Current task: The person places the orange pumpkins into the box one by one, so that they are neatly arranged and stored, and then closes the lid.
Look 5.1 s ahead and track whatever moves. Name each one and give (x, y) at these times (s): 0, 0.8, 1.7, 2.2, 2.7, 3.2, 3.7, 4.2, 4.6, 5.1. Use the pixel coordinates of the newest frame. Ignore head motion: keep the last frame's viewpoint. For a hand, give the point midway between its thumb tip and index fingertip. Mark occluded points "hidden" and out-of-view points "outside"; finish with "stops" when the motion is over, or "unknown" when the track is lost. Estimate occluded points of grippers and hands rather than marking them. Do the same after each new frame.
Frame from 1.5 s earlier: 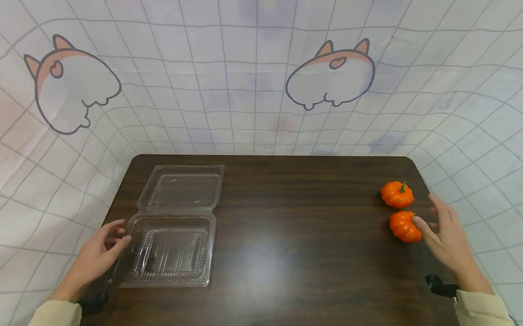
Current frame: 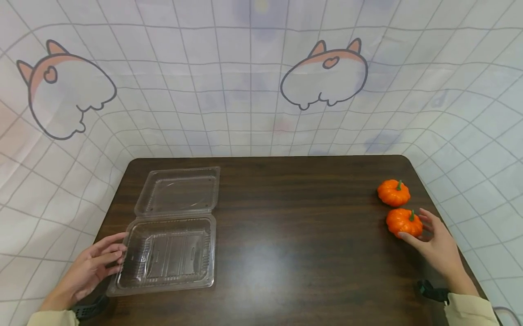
clear plastic clamshell box: (172, 231) (175, 232) (182, 233) (193, 231) (203, 230) (212, 229) (225, 231) (237, 232) (245, 231) (253, 229)
small orange pumpkin: (404, 224) (404, 222) (401, 217) (392, 213) (378, 211) (365, 210) (352, 212) (336, 214) (325, 214) (311, 215)
left hand: (129, 241) (132, 242) (139, 243) (150, 241) (162, 240) (171, 240) (183, 242) (196, 242) (205, 241) (212, 237)
right hand: (403, 218) (400, 220) (399, 215) (392, 212) (377, 211) (364, 210) (352, 211) (337, 214) (326, 214) (313, 215)

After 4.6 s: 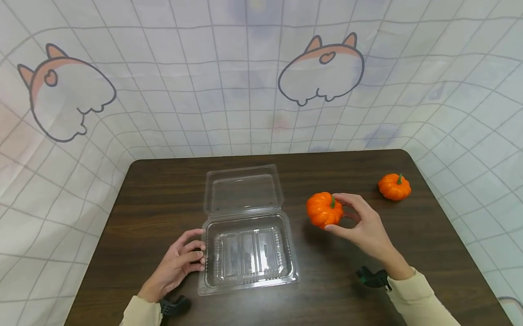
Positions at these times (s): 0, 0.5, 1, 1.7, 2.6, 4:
clear plastic clamshell box: (246, 229) (253, 227) (260, 225) (268, 222) (272, 218) (276, 216)
small orange pumpkin: (324, 210) (311, 211) (294, 214) (274, 223) (265, 235) (262, 240)
left hand: (206, 239) (213, 236) (220, 233) (228, 230) (233, 226) (236, 223)
right hand: (326, 210) (313, 211) (297, 213) (277, 223) (267, 232) (262, 236)

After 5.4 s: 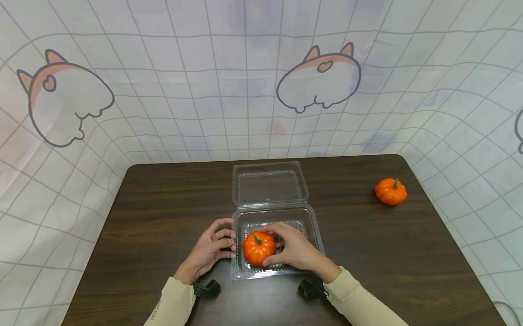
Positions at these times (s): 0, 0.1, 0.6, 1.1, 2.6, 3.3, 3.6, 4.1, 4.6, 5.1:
right hand: (260, 243) (261, 243) (266, 239) (278, 231) (347, 196) (381, 190) (389, 190) (395, 190) stops

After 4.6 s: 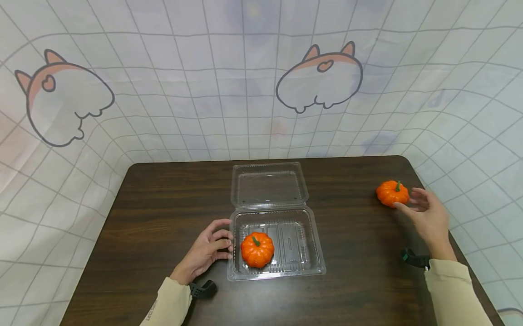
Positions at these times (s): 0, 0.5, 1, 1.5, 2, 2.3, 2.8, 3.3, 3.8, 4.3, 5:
small orange pumpkin: (393, 194) (393, 194) (393, 194) (393, 194) (391, 193) (391, 193) (391, 193) (392, 194) (390, 193) (387, 195) (373, 199)
right hand: (397, 195) (396, 196) (395, 196) (393, 197) (391, 194) (392, 195) (393, 196) (394, 197) (393, 196) (389, 198) (376, 202)

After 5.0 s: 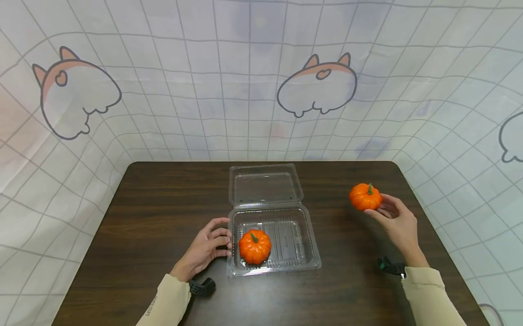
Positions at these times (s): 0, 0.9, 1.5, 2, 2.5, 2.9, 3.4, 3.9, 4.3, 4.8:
small orange pumpkin: (365, 197) (343, 205) (331, 207) (325, 208) (315, 211) (304, 220) (294, 230) (288, 235) (286, 237) (284, 240)
right hand: (368, 201) (348, 208) (337, 211) (331, 211) (322, 214) (312, 222) (301, 230) (294, 232) (290, 232) (288, 234)

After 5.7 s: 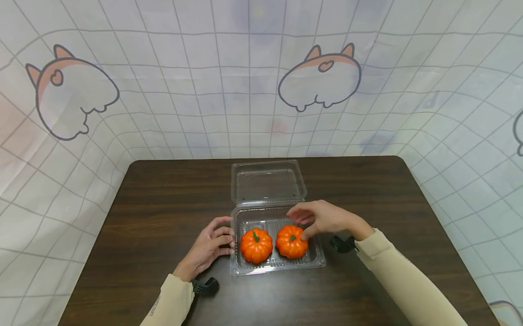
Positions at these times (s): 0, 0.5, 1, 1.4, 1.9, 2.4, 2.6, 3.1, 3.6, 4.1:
right hand: (293, 224) (299, 213) (313, 187) (321, 177) (317, 177) (309, 174) (308, 174) (307, 172) (308, 168) (308, 165)

